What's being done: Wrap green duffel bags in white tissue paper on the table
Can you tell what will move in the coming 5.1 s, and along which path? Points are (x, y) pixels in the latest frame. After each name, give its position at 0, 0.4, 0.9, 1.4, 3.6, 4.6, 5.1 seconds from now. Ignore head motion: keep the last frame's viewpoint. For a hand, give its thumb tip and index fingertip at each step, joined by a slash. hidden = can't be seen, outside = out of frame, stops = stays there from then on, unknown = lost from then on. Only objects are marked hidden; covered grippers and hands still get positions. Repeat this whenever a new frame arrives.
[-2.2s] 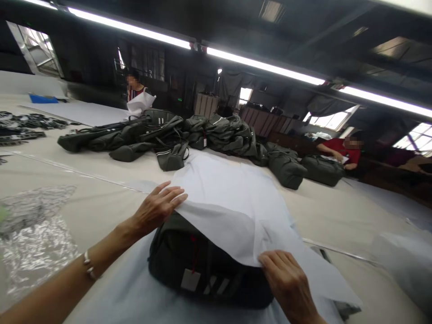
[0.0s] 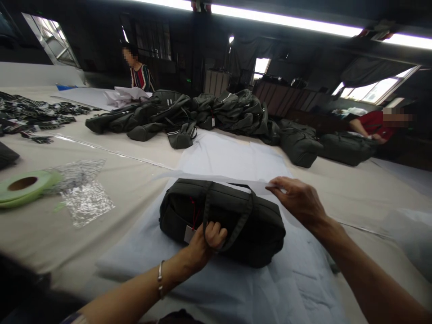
green duffel bag: (221, 221) (220, 217) (224, 210) (224, 226) (199, 251) (233, 243) (229, 243)
white tissue paper sheet: (226, 178) (247, 167) (237, 159) (224, 157) (205, 220) (245, 229) (247, 236)
left hand: (215, 235)/(218, 239) (223, 238)/(225, 241) (225, 232)/(228, 236) (225, 265)/(222, 263) unknown
right hand: (270, 187)/(270, 187) (267, 143)/(268, 140) (270, 137)/(273, 134) (282, 163)/(285, 162) (288, 294)/(268, 283) (317, 236)/(305, 232) (329, 269)/(323, 259)

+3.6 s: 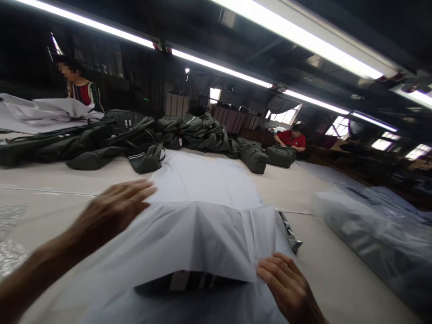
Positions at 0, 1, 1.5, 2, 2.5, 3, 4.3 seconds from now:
green duffel bag: (196, 274) (222, 259) (217, 260) (214, 264) (202, 266) (200, 269) (205, 256)
white tissue paper sheet: (196, 241) (231, 239) (233, 244) (220, 240) (206, 244) (202, 245) (222, 237)
right hand: (272, 276)/(258, 275) (279, 226)/(272, 226) (291, 250)/(287, 245) (247, 225)/(240, 215) (238, 242)/(236, 221) (235, 249)/(234, 225) outside

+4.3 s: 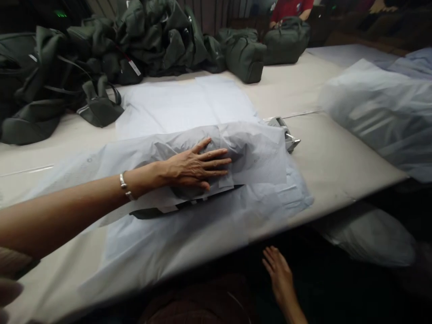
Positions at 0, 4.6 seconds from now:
green duffel bag: (189, 182) (199, 144)
white tissue paper sheet: (192, 162) (206, 133)
left hand: (211, 189)/(229, 176) (229, 145)/(226, 130)
right hand: (278, 248)/(273, 246) (299, 126)/(293, 134)

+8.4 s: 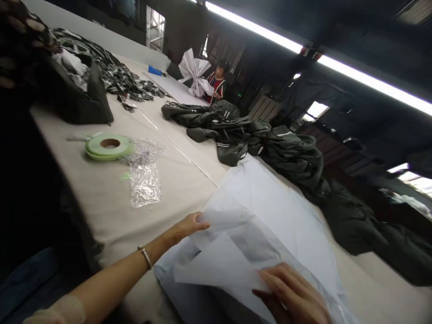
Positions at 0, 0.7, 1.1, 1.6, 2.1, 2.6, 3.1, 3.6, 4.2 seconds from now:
green duffel bag: (233, 290) (233, 290) (233, 290) (233, 290) (233, 290) (234, 279) (234, 277) (232, 274) (240, 281)
white tissue paper sheet: (233, 257) (227, 245) (223, 240) (240, 241) (257, 245) (256, 249) (254, 248) (248, 249) (261, 268)
left hand: (211, 225)/(209, 219) (191, 251)/(196, 231) (190, 226)/(191, 214) (203, 216)/(203, 203) (263, 238)/(257, 231) (261, 228)/(253, 226) (270, 232)/(260, 230) (255, 226)/(250, 219) (266, 288)/(270, 256)
right hand: (259, 287)/(252, 276) (253, 217)/(254, 214) (250, 214)/(249, 208) (296, 281)/(294, 261) (294, 261)/(293, 266) (291, 256)/(291, 261) (265, 250)/(265, 248) (264, 235)/(264, 226) (278, 231)/(280, 222)

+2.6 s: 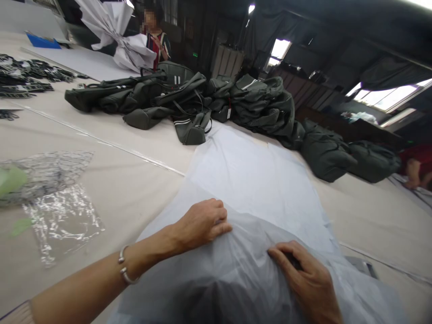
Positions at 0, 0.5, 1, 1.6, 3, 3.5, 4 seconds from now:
green duffel bag: (219, 286) (216, 289) (216, 280) (227, 281) hidden (249, 279) (233, 266)
white tissue paper sheet: (226, 265) (216, 279) (216, 269) (237, 288) hidden (298, 305) (244, 305)
left hand: (230, 227)/(220, 229) (237, 239)/(226, 237) (224, 225)/(217, 216) (248, 311)/(248, 261) unknown
right hand: (273, 251)/(275, 253) (236, 265)/(236, 262) (236, 235)/(235, 220) (251, 224)/(253, 208) (406, 317)/(392, 311) unknown

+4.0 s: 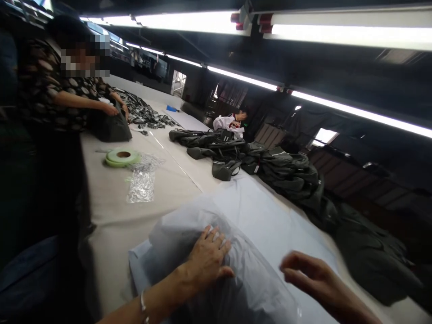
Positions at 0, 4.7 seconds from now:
left hand: (236, 276)/(231, 244) (155, 318)/(181, 297)
right hand: (283, 275)/(285, 276) outside

